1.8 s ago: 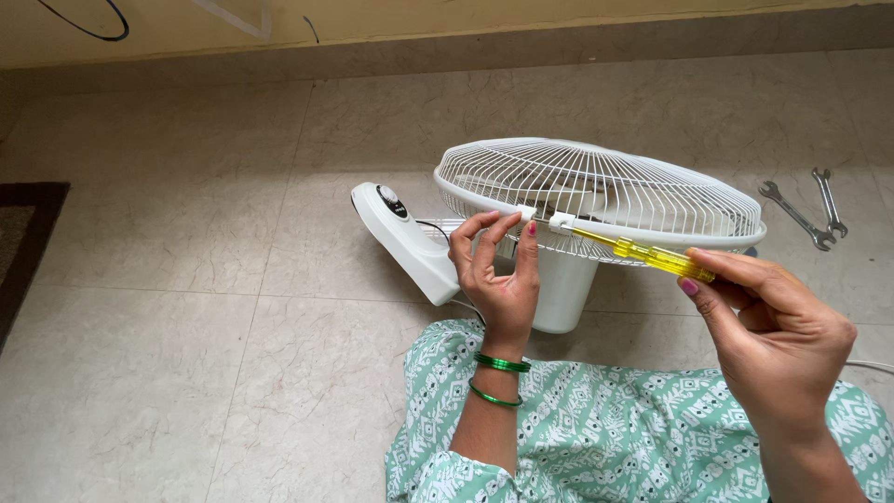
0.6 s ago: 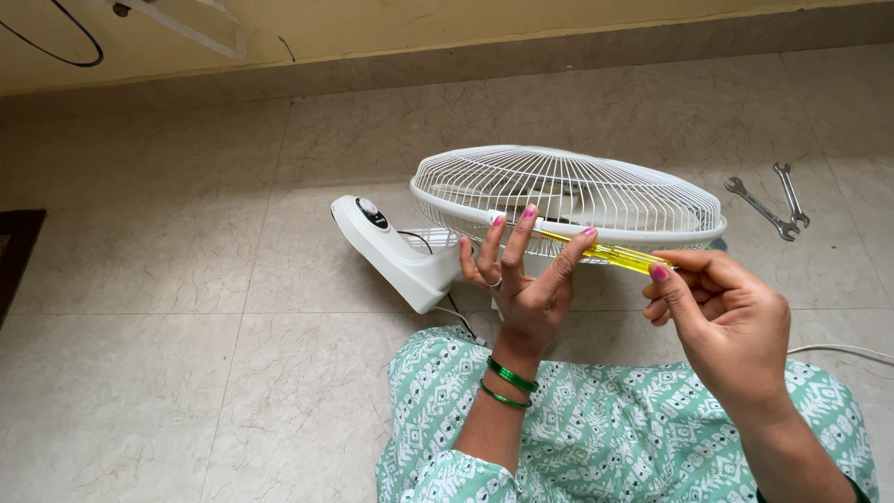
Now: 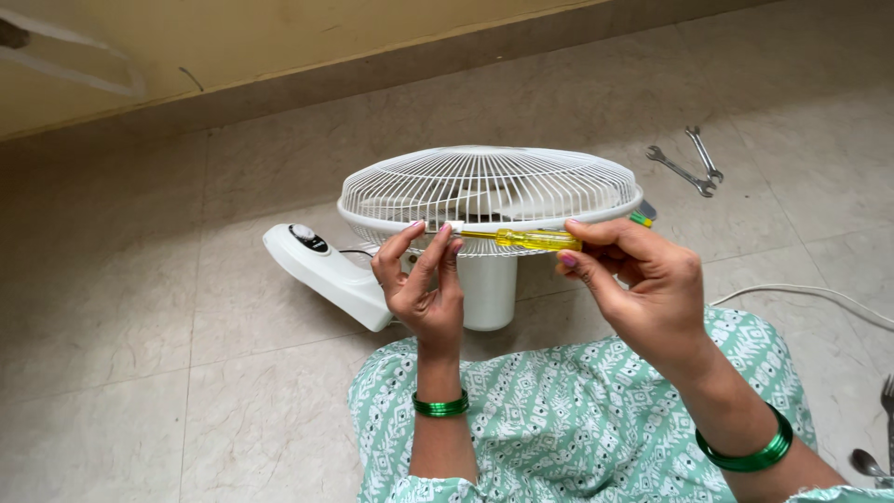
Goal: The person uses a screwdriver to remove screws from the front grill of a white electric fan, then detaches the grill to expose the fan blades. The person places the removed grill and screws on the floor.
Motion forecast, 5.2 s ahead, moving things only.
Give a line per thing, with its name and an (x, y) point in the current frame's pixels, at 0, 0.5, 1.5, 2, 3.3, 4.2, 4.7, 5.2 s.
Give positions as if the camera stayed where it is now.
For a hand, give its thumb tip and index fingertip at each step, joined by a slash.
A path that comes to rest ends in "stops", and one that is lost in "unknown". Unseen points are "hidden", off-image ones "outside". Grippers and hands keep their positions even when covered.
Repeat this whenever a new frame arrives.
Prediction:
left hand: (463, 245)/(449, 228) (463, 245)/(459, 230) (447, 233)/(450, 223) (450, 234)/(453, 227) (428, 235)/(388, 219) (415, 232)/(428, 226) (421, 241)/(425, 228) (434, 237)/(439, 226)
right hand: (571, 261)/(568, 230) (566, 260)/(557, 252) (544, 254)/(546, 230) (551, 258)/(545, 247) (533, 266)/(529, 248) (537, 261)/(544, 249) (542, 262)/(538, 241) (559, 272)/(540, 266)

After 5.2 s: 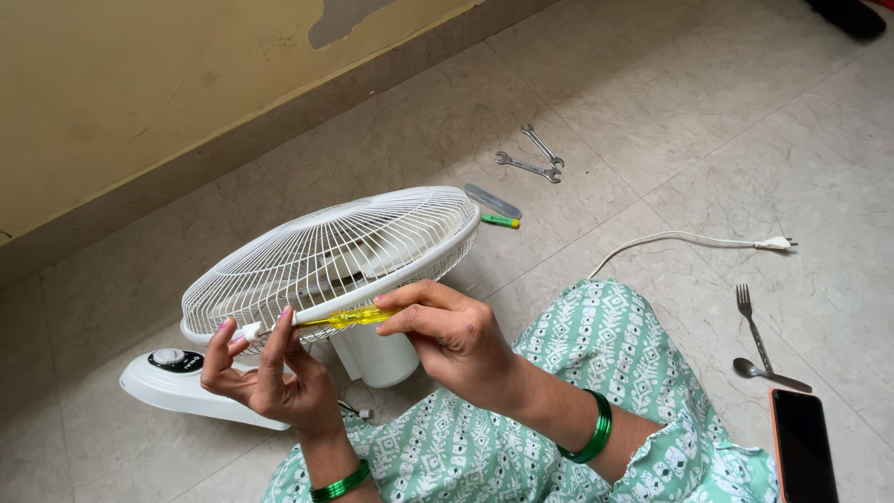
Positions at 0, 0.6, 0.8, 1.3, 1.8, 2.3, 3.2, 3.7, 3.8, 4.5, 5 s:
left hand: (290, 325)/(288, 315) (285, 329)/(287, 320) (287, 330)/(288, 320) (291, 326)/(287, 316) (287, 322)/(291, 315) (293, 321)/(293, 317) (252, 334)/(245, 323) (260, 342)/(267, 325) (260, 344)/(268, 324) (290, 325)/(286, 309) (296, 321)/(292, 315)
right hand: (409, 325)/(384, 329) (383, 331)/(380, 289) (387, 323)/(381, 301) (389, 326)/(374, 299) (398, 323)/(372, 310) (388, 318)/(383, 293) (392, 324)/(381, 298) (387, 327)/(378, 296) (390, 326)/(380, 300) (403, 323)/(387, 312) (387, 326)/(381, 296)

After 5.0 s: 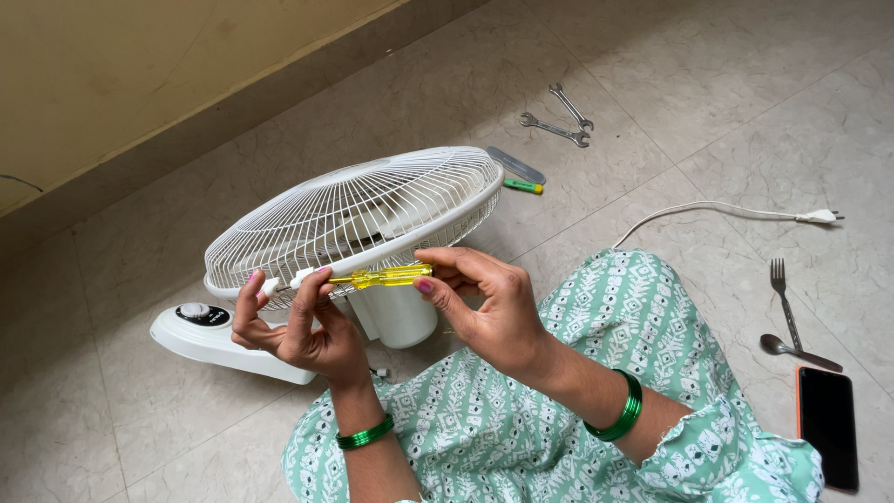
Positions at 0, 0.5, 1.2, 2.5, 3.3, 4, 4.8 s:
yellow screwdriver: (376, 278) (376, 278) (406, 272) (436, 237) (421, 259) stops
left hand: (326, 279)/(322, 273) (329, 279)/(324, 270) (303, 288)/(251, 280) (340, 272)/(287, 267) (336, 278)/(295, 270) stops
right hand: (419, 288)/(414, 257) (425, 288)/(411, 270) (444, 281)/(434, 263) (467, 230)/(471, 220) (455, 261)/(455, 240) (453, 254)/(454, 237) (451, 255)/(452, 239)

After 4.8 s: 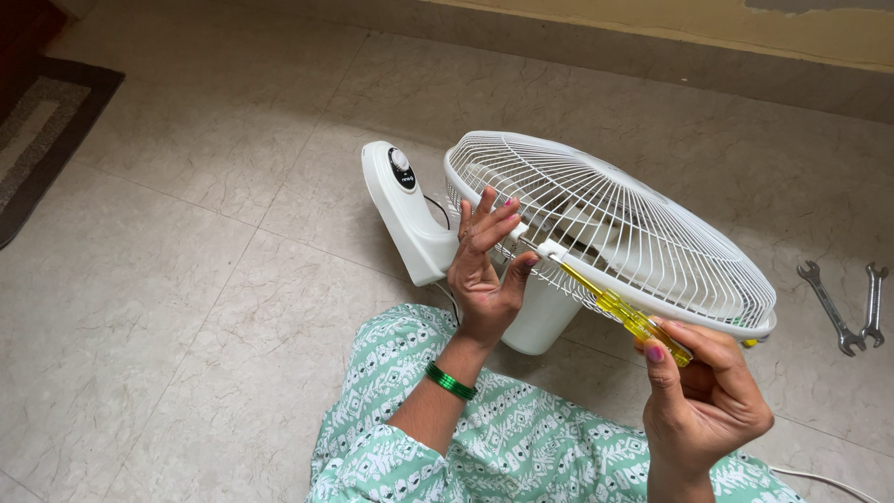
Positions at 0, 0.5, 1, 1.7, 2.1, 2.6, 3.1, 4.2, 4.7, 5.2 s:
yellow screwdriver: (624, 313) (625, 308) (617, 307) (600, 306) (600, 317) (612, 315) (618, 313) (609, 330) (601, 323) (594, 331)
left hand: (541, 261)/(521, 225) (542, 261)/(518, 220) (532, 270)/(509, 226) (556, 300)/(520, 227) (561, 281)/(568, 266) (557, 278)/(556, 259) (549, 281)/(517, 226) (554, 289)/(553, 276) (541, 281)/(514, 230) (541, 279)/(517, 234)
right hand: (655, 341)/(670, 329) (653, 333)/(672, 318) (645, 335)/(662, 314) (637, 350)/(635, 331) (630, 346)/(627, 325) (659, 346)/(659, 327) (662, 348)/(670, 327) (635, 359)/(641, 330) (627, 360)/(633, 336) (617, 376)/(627, 347)

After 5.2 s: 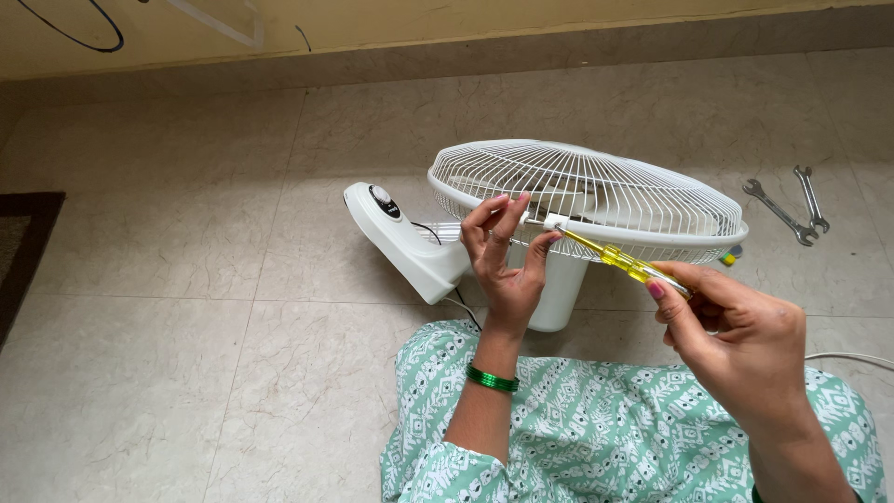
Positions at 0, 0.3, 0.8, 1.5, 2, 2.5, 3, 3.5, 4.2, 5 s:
yellow screwdriver: (623, 261) (624, 237) (635, 242) (614, 246) (619, 236) (621, 243) (620, 244) (613, 246) (617, 242) (624, 235)
left hand: (560, 236)/(531, 201) (567, 236)/(566, 219) (571, 235)/(572, 219) (573, 241)/(501, 189) (564, 238)/(559, 221) (559, 237)/(555, 219) (515, 224)/(504, 197) (515, 221)/(504, 199) (574, 229)/(590, 223) (594, 242)/(608, 222)
right hand: (656, 290)/(655, 265) (664, 258)/(656, 229) (655, 270)/(662, 231) (655, 273)/(644, 240) (665, 253)/(640, 244) (667, 253)/(659, 234) (662, 265)/(660, 239) (655, 271)/(647, 262) (656, 263)/(666, 230) (655, 253)/(665, 229)

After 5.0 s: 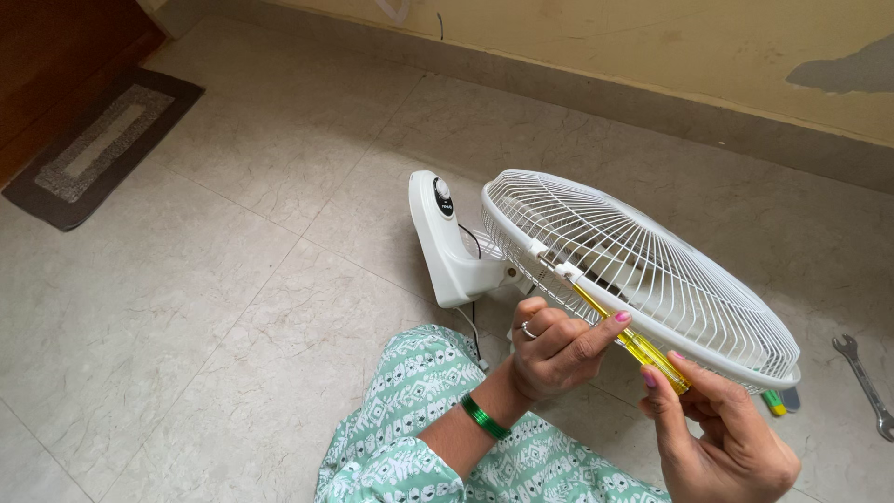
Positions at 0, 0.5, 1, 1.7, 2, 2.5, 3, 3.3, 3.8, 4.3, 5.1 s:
yellow screwdriver: (630, 340) (622, 334) (615, 330) (625, 340) (625, 335) (615, 329) (612, 333) (617, 337) (626, 334) (613, 328) (622, 326)
left hand: (604, 330)/(622, 318) (604, 335)/(627, 311) (601, 340)/(619, 316) (613, 336)/(631, 328) (608, 340)/(615, 325) (531, 264)/(537, 247) (543, 281)/(535, 243) (608, 323)/(621, 316) (604, 322)/(617, 313) (608, 335)/(624, 308) (537, 277)/(530, 249)
right hand: (653, 373)/(675, 354) (650, 374)/(651, 365) (650, 368)/(675, 356) (671, 384)/(697, 349) (662, 379)/(677, 358) (653, 385)/(659, 374) (643, 395)/(645, 383) (645, 382)/(645, 368) (669, 382)/(685, 361) (647, 394)/(653, 381) (668, 379)/(679, 370)

